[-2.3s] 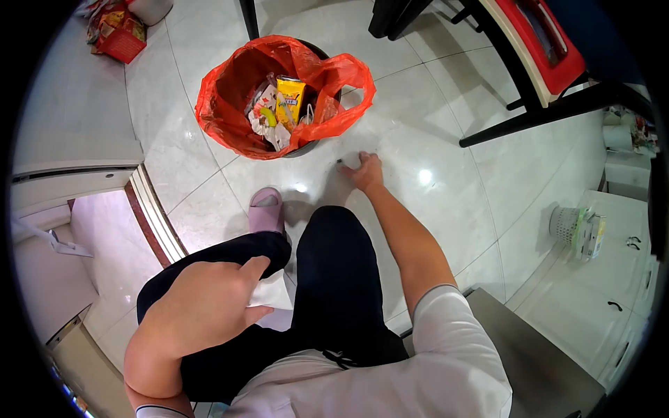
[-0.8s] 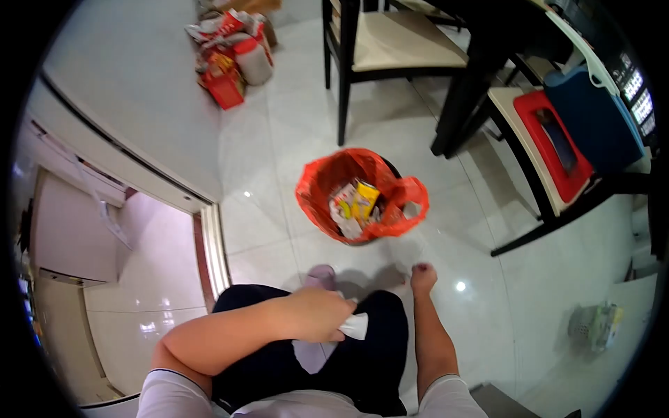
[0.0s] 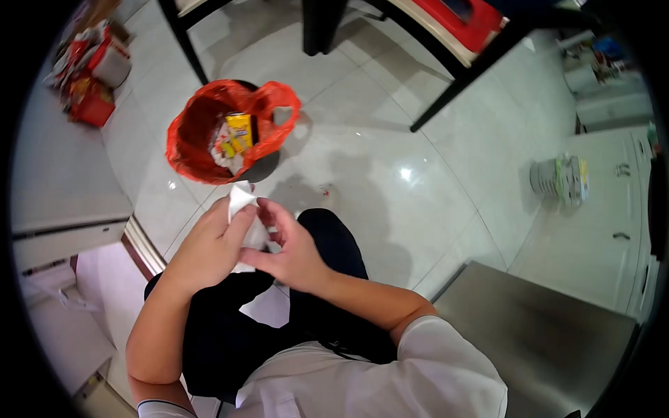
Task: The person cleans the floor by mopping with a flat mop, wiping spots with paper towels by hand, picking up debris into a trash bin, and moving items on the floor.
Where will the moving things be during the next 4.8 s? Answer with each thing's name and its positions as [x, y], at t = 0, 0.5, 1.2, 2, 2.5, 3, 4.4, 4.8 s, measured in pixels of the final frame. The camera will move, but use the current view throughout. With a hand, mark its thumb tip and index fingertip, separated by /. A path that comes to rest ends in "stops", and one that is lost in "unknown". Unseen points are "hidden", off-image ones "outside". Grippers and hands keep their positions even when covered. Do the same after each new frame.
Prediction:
white paper towel: [247, 217] [404, 183] [413, 183] [446, 219] [342, 173] [308, 136] [318, 169] [363, 207]
left hand: [250, 213]/[254, 198] [300, 206]/[289, 172] [232, 183]/[228, 172] [131, 222]/[129, 206] [107, 273]/[114, 263] [108, 296]/[116, 287] [113, 303]/[122, 295] [114, 295]/[123, 285]
right hand: [247, 257]/[262, 198] [397, 199]/[404, 197] [412, 185]/[412, 187] [443, 222]/[444, 222] [353, 178]/[351, 176] [316, 141]/[314, 138] [327, 167]/[324, 164] [370, 209]/[370, 208]

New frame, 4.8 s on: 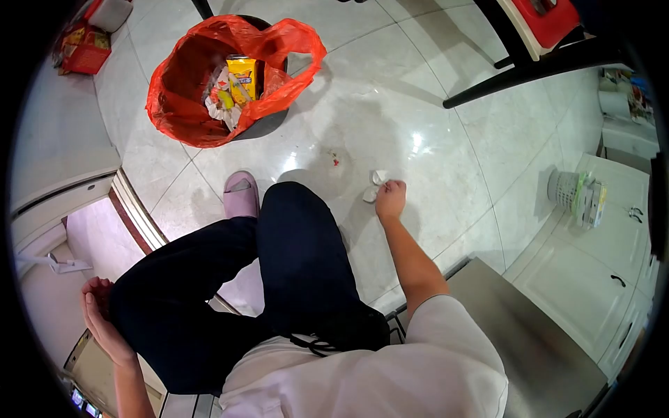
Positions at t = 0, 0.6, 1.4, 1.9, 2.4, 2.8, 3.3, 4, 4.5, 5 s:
white paper towel: [377, 182] [350, 166] [334, 146] [327, 144] [298, 137] [307, 162] [352, 160] [293, 166] [349, 158] [344, 169]
left hand: [86, 294]/[95, 279] [92, 308]/[101, 293] [96, 316]/[104, 301] [91, 301]/[101, 284] [90, 305]/[100, 290] [93, 309]/[101, 295] [93, 311]/[103, 298] [97, 316]/[105, 302] [95, 314]/[105, 299] [94, 306]/[104, 292]
right hand: [385, 186]/[386, 185] [355, 173]/[356, 164] [323, 161]/[330, 147] [327, 153]/[331, 149] [301, 144]/[300, 140] [312, 173]/[312, 168] [356, 162]/[356, 158] [304, 176]/[299, 173] [352, 161]/[350, 158] [350, 188]/[348, 185]

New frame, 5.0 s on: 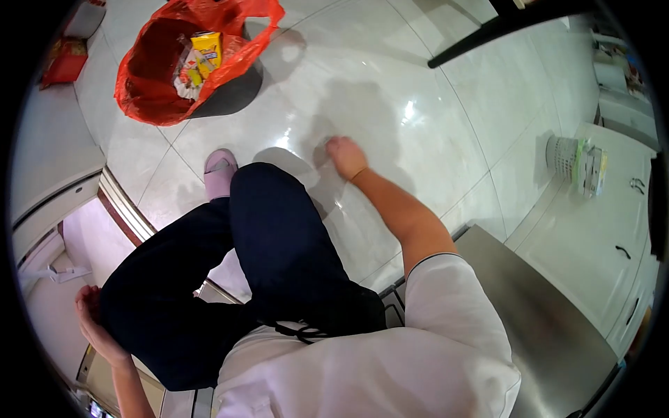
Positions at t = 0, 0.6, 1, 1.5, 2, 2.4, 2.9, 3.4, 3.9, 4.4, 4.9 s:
white paper towel: [324, 135] [318, 149] [422, 124] [275, 157] [168, 47] hidden hidden hidden hidden hidden hidden
trash bin with red bag: [195, 64] [195, 64] [195, 64] [195, 64] [195, 64] [195, 64] [195, 64] [195, 64] [195, 64] [154, 68] [105, 79]
left hand: [80, 302]/[87, 287] [74, 293]/[84, 276] [78, 303]/[85, 286] [75, 298]/[84, 282] [73, 285]/[75, 274] [69, 269]/[71, 260] [77, 288]/[83, 276] [83, 310]/[93, 298] [86, 315]/[92, 305] [82, 296]/[80, 288] [63, 210]/[63, 207]
right hand: [333, 154]/[331, 151] [320, 156]/[319, 154] [418, 122]/[417, 119] [280, 146]/[277, 145] [176, 48]/[166, 27] [201, 44]/[216, 14] [264, 137]/[267, 132] [252, 152]/[251, 150] [215, 133]/[216, 131] [211, 38]/[226, 11] [189, 54]/[195, 39]

